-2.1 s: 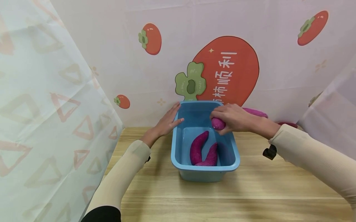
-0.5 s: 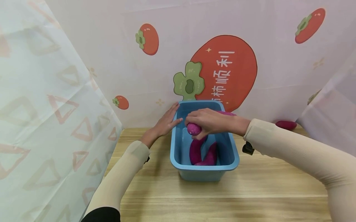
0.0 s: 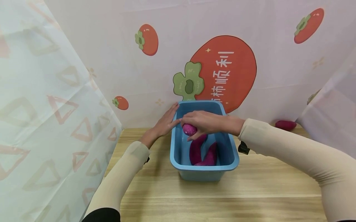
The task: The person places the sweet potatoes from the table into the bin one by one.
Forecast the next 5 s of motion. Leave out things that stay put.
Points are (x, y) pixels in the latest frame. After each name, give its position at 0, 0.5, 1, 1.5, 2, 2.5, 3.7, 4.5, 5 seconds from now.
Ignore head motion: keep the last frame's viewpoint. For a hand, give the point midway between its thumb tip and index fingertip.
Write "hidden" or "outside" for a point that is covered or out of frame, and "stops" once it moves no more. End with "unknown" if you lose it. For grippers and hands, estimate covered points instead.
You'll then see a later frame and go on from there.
long purple sweet potato: (200, 126) (197, 128) (196, 130) (196, 140) stops
right hand: (185, 136) (179, 137) (180, 139) (183, 132) (194, 129) (203, 125) (230, 120) (248, 125) (258, 127)

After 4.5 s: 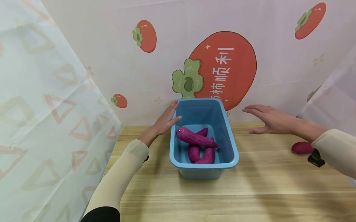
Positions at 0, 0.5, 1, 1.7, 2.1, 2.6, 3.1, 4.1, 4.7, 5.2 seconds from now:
right hand: (248, 123) (258, 125) (265, 129) (278, 133) (283, 135) (290, 139) (293, 144) (292, 148) stops

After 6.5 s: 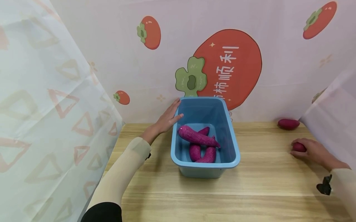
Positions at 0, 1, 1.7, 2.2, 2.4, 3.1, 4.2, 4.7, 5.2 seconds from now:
small dark purple sweet potato: (303, 147) (301, 142) (302, 138) (300, 136) (299, 134) (294, 127) (278, 118) (271, 114) (264, 111)
right hand: (293, 150) (294, 147) (297, 143) (293, 140) (292, 138) (288, 131) (272, 124) (265, 120) (257, 116)

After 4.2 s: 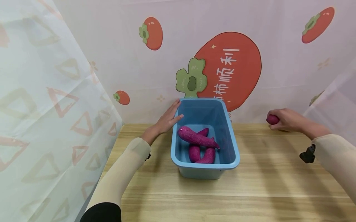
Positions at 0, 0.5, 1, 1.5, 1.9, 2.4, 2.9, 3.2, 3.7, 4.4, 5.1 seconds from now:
small dark purple sweet potato: (276, 120) (270, 116) (263, 112) (255, 108) (248, 106) (238, 104) (224, 104) (218, 104) (209, 105) (190, 124) (190, 124)
right hand: (271, 125) (264, 121) (257, 117) (249, 114) (239, 111) (229, 110) (220, 110) (214, 110) (204, 111) (202, 104) (219, 102)

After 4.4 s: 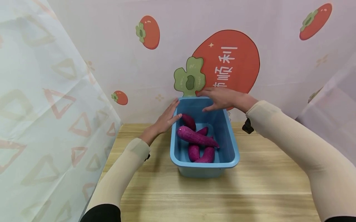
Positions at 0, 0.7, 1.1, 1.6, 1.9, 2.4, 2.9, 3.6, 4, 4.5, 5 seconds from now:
small dark purple sweet potato: (285, 124) (285, 124) (285, 124) (285, 124) (285, 124) (285, 124) (285, 124) (285, 124) (283, 125) (283, 127) (279, 129)
right hand: (201, 103) (218, 101) (232, 101) (251, 108) (263, 110) (278, 116) (281, 122) (281, 127) (280, 128) (280, 131) (276, 133)

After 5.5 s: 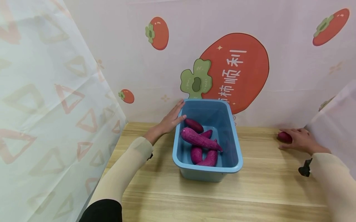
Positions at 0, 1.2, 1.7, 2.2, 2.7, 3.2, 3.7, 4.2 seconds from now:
small dark purple sweet potato: (287, 138) (286, 140) (286, 138) (286, 137) (285, 136) (284, 132) (283, 130) (281, 127)
right hand: (282, 139) (280, 142) (280, 141) (280, 141) (281, 139) (280, 136) (279, 133) (277, 131)

